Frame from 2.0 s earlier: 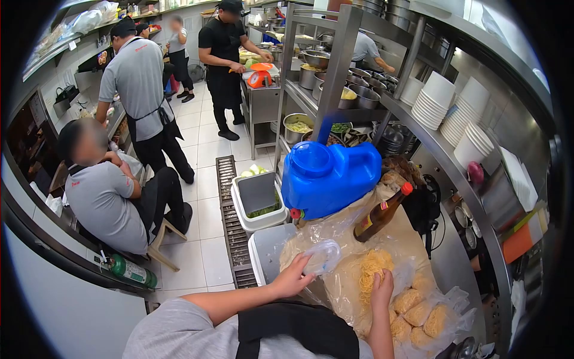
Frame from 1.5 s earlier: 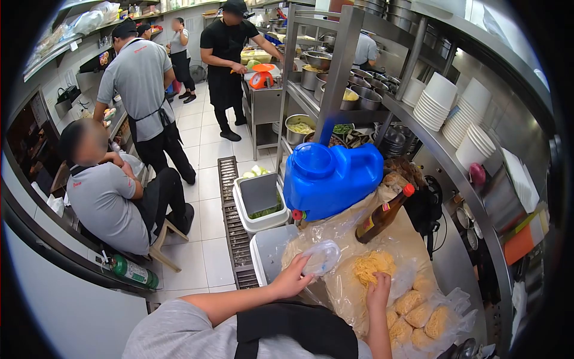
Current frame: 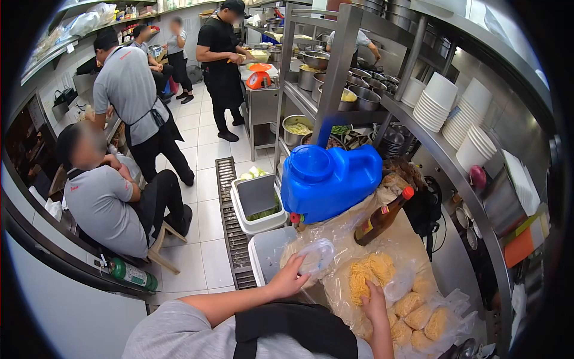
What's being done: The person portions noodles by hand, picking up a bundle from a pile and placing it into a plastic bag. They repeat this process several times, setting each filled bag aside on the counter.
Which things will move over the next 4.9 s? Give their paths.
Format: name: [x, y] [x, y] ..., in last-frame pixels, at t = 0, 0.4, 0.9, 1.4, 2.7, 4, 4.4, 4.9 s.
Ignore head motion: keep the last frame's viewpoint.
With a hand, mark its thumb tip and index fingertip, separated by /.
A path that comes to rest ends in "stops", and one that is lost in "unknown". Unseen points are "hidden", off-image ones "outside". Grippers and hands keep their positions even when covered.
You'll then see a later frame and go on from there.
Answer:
clear plastic bag: [316, 258] [319, 259] [318, 258] [319, 258] [319, 261] [298, 259] stops
bundle of yellow noodles: [361, 281] [367, 275] [368, 271] [366, 272] [360, 277] [367, 280] stops
left hand: [309, 272]/[306, 251] [312, 274]/[309, 254] [310, 274]/[308, 252] [311, 273]/[309, 252] [312, 278]/[308, 257] [294, 277]/[289, 255] stops
right hand: [363, 297]/[369, 280] [378, 287]/[382, 277] [364, 285]/[372, 272] [364, 286]/[376, 271] [361, 287]/[369, 276] [374, 286]/[380, 275] [380, 285]/[380, 276] [376, 281]/[378, 276]

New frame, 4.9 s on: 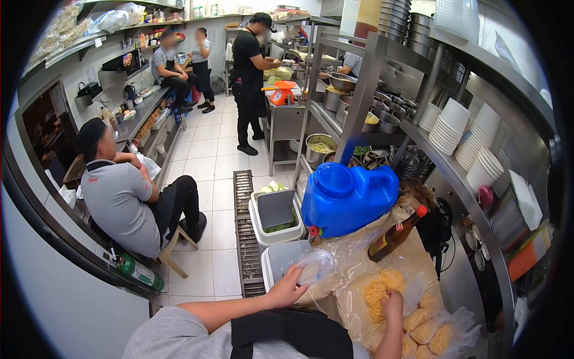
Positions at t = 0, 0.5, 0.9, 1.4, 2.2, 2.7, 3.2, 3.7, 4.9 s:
clear plastic bag: [315, 267] [313, 266] [319, 266] [323, 270] [323, 268] [323, 269] [322, 268] [336, 271] [383, 278]
bundle of yellow noodles: [378, 293] [381, 292] [381, 289] [378, 287] [379, 286] [375, 294] [375, 291] [377, 293] [393, 306]
left hand: [309, 283]/[305, 263] [308, 282]/[305, 261] [312, 283]/[309, 262] [315, 285]/[312, 265] [314, 285]/[312, 265] [314, 284]/[311, 265] [313, 284]/[318, 262] [325, 278]/[331, 264] [370, 277]/[380, 265]
right hand: [386, 296]/[388, 291] [390, 296]/[396, 288] [382, 305]/[390, 290] [375, 304]/[384, 290] [376, 304]/[386, 293] [383, 302]/[390, 293] [375, 307]/[387, 296] [371, 310]/[390, 294] [406, 293]/[404, 291]

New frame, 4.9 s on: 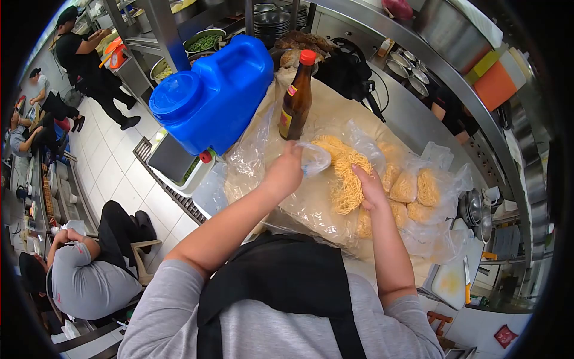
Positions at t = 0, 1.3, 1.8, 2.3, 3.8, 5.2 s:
clear plastic bag: [313, 159] [334, 190] [349, 189] [333, 186] [334, 189] hidden
bundle of yellow noodles: [348, 182] [336, 186] [345, 199] [333, 189] [331, 194] hidden
clear plastic bag: [363, 144] [363, 144] [363, 144] [363, 144] [363, 144] [340, 173]
left hand: [297, 166]/[300, 147] [328, 184]/[343, 149] [336, 198]/[361, 186] [325, 172]/[335, 172] [335, 155]/[350, 155] [348, 195]/[353, 157]
right hand: [354, 162]/[350, 158] [337, 168]/[327, 170] [355, 167]/[347, 164] [353, 177]/[350, 173] [341, 175]/[346, 167] [359, 179]/[372, 169]

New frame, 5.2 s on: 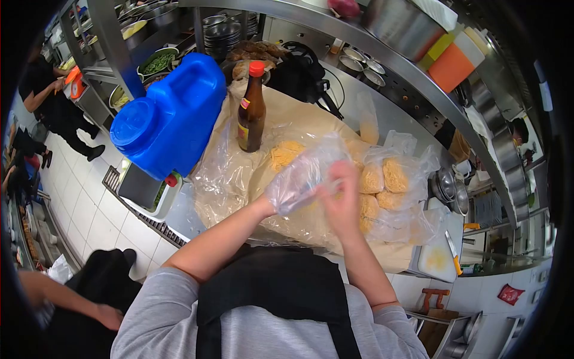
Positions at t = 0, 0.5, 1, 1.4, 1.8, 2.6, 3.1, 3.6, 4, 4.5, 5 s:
clear plastic bag: [302, 178] [292, 189] [211, 134] [296, 186] [262, 64] [265, 81] stops
clear plastic bag: [328, 162] [329, 192] [355, 188] [317, 184] [285, 84] [333, 192] [294, 176] [291, 210] [294, 210] [255, 206] [195, 146]
left hand: [313, 197]/[313, 160] [296, 176]/[302, 170] [217, 131]/[211, 117] [273, 136]/[304, 142] [212, 47]/[240, 43] [295, 229]/[315, 200] [287, 205]/[280, 200] [286, 246]/[290, 219] [281, 241]/[292, 217] [233, 205]/[239, 202] [169, 159]/[173, 149]
right hand: [320, 181]/[332, 170] [349, 183]/[345, 181] [396, 188]/[388, 188] [329, 175]/[313, 164] [287, 56]/[270, 52] [341, 169]/[333, 168] [314, 194]/[317, 177] [292, 195]/[297, 182] [292, 195]/[298, 176] [279, 205]/[276, 193] [307, 155]/[307, 145]

